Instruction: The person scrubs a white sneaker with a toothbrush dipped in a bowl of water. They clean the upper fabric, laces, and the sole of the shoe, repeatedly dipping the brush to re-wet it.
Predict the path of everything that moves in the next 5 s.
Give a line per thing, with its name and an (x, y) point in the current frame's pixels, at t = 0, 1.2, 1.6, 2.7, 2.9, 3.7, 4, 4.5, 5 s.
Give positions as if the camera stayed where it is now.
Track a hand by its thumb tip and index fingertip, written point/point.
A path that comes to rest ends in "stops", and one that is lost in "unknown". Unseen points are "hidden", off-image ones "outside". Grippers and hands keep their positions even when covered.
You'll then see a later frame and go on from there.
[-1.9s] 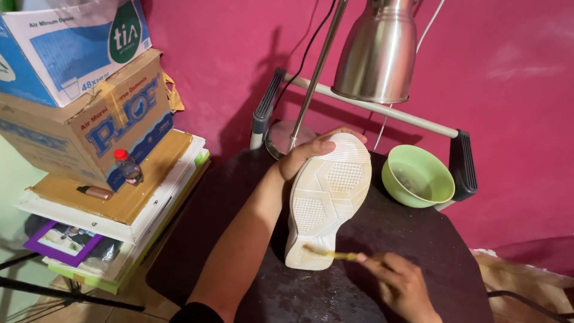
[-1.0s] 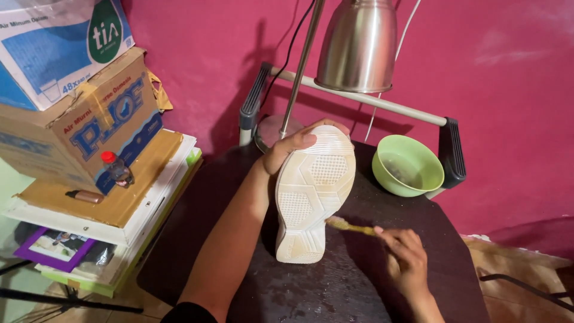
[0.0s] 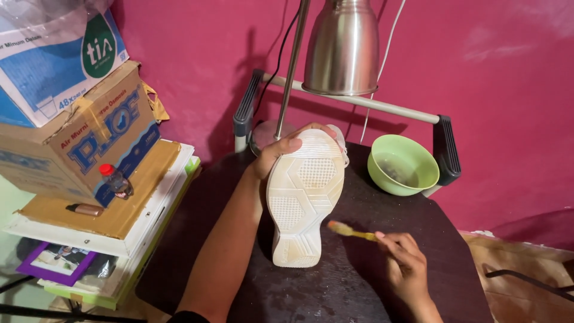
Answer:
white sneaker: (303, 196) (304, 196) (305, 199) (303, 195) (304, 193) (305, 187) (304, 190) (312, 200) (313, 202)
yellow toothbrush: (370, 236) (353, 240) (354, 235) (334, 260) (323, 268) (329, 257) (337, 256) (335, 248) (391, 182)
left hand: (298, 143)/(334, 138) (296, 145)/(333, 140) (298, 145)/(335, 144) (300, 143)/(335, 136) (301, 141)/(335, 135) (298, 135)/(330, 131) (304, 137)/(335, 132) (316, 153)/(347, 140) (313, 136)/(346, 142)
right hand: (387, 246)/(377, 234) (368, 248)/(358, 241) (371, 240)/(362, 230) (357, 266)/(344, 254) (343, 272)/(332, 260) (356, 260)/(341, 251) (368, 260)/(351, 248) (358, 248)/(352, 237) (428, 184)/(440, 162)

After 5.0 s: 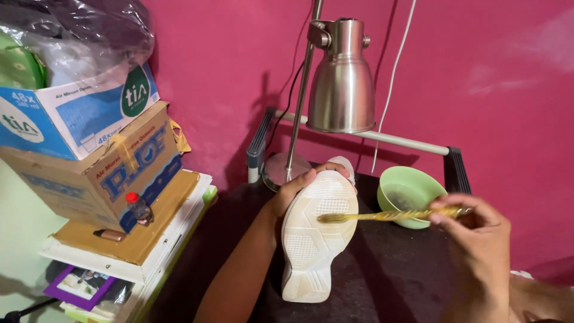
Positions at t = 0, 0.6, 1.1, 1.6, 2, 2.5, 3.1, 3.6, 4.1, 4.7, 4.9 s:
yellow toothbrush: (395, 215) (396, 203) (396, 200) (405, 199) (406, 201) (359, 228) (402, 211) (384, 218) (350, 235) (361, 234) (378, 227)
left hand: (315, 173)/(347, 177) (325, 181)/(357, 183) (326, 173)/(358, 181) (313, 185)/(350, 182) (309, 185)/(345, 181) (309, 180)/(340, 175) (303, 180)/(334, 175) stops
right hand: (432, 218)/(442, 197) (430, 204)/(435, 200) (434, 202)/(437, 198) (445, 199)/(450, 194) (440, 200)/(445, 194) (407, 216)/(408, 208) (439, 209)/(446, 204) (418, 211)/(423, 206) (391, 219)/(393, 213) (398, 221)/(400, 215) (411, 217)/(414, 212)

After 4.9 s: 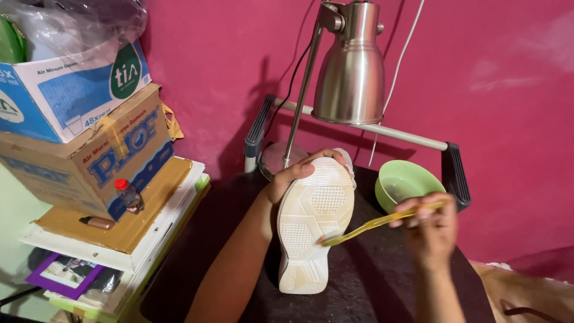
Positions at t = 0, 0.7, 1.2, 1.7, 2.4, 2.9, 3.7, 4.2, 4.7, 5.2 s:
yellow toothbrush: (381, 221) (367, 230) (404, 222) (415, 223) (372, 230) (359, 238) (398, 226) (354, 248) (352, 238) (355, 236)
left hand: (311, 170)/(342, 167) (306, 170)/(337, 166) (308, 171)/(339, 165) (310, 171)/(343, 166) (309, 170)/(342, 167) (312, 171)/(343, 166) (311, 169)/(347, 161) (307, 164)/(340, 157) (302, 161)/(335, 152) (302, 161)/(334, 153)
right hand: (416, 212)/(419, 206) (403, 219)/(405, 215) (442, 220)/(446, 213) (453, 219)/(457, 213) (408, 222)/(411, 217) (386, 226)/(389, 220) (419, 221)/(422, 210) (384, 230)/(382, 224) (372, 228)/(375, 220) (376, 231)/(380, 220)

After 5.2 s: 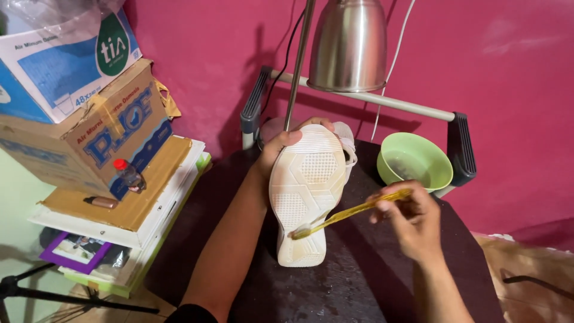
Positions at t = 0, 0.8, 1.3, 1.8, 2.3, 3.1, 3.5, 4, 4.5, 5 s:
yellow toothbrush: (352, 211) (361, 206) (352, 218) (347, 220) (335, 218) (355, 212) (361, 209) (363, 205) (350, 219) (339, 226)
right hand: (374, 206)/(378, 194) (392, 197)/(395, 188) (378, 204)/(381, 194) (373, 205)/(376, 199) (366, 205)/(370, 199) (383, 198)/(388, 193) (388, 195)/(391, 189) (389, 194)/(392, 186) (373, 205)/(376, 200) (358, 212)/(361, 208)

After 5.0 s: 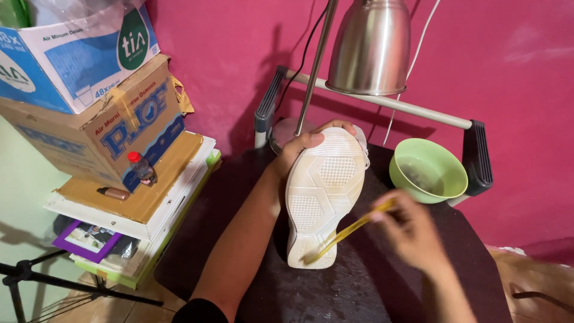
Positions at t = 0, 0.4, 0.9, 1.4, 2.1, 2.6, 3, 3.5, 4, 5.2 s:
white sneaker: (322, 196) (321, 198) (325, 198) (324, 198) (324, 198) (325, 199) (326, 198) (327, 200) (327, 201) (348, 220)
yellow toothbrush: (350, 230) (373, 225) (354, 237) (370, 231) (377, 216) (398, 199) (379, 199) (407, 186) (388, 212) (406, 241)
left hand: (319, 138)/(352, 135) (319, 139)/(351, 135) (321, 138)/(353, 136) (319, 138)/(350, 134) (320, 138)/(351, 135) (322, 139)/(354, 136) (323, 138)/(355, 136) (324, 139)/(356, 137) (328, 142)/(359, 137) (387, 191)/(399, 169)
right hand: (370, 216)/(373, 212) (395, 216)/(397, 209) (371, 225)/(372, 222) (386, 220)/(386, 214) (401, 208)/(403, 200) (436, 188)/(443, 182) (415, 195)/(422, 190) (448, 186)/(455, 183) (428, 198)/(433, 196) (377, 224)/(385, 208)

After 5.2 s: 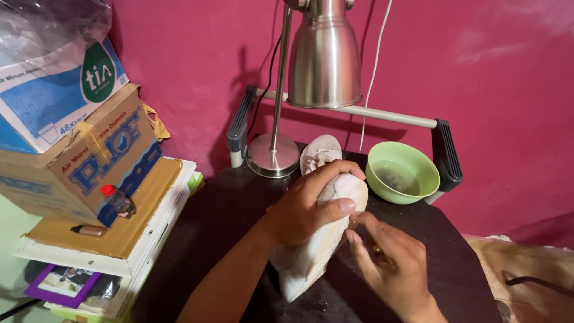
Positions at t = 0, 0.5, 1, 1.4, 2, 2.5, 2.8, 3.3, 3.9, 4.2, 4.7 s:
white sneaker: (316, 235) (322, 232) (325, 229) (326, 230) (325, 230) (322, 235) (317, 236) (318, 241) (319, 244) (316, 243) (305, 234)
yellow toothbrush: (378, 249) (384, 245) (387, 248) (386, 250) (384, 252) (439, 234) (460, 227) (500, 214) (445, 179) (427, 179) (422, 180)
left hand: (348, 202)/(361, 179) (353, 196)/(354, 179) (355, 201)/(347, 178) (355, 202)/(346, 180) (354, 203)/(348, 180) (355, 213)/(351, 182) (349, 210)/(349, 181) (350, 220)/(353, 187) (348, 221)/(352, 189) (343, 218)/(349, 187) (315, 199)/(324, 173)
right hand: (349, 234)/(355, 218) (352, 232)/(355, 221) (359, 231)/(358, 223) (358, 232)/(358, 224) (356, 232)/(357, 226) (421, 206)/(400, 186) (495, 176)/(485, 166) outside (476, 179)/(474, 170) (436, 173)/(441, 171) (432, 176)/(435, 175)

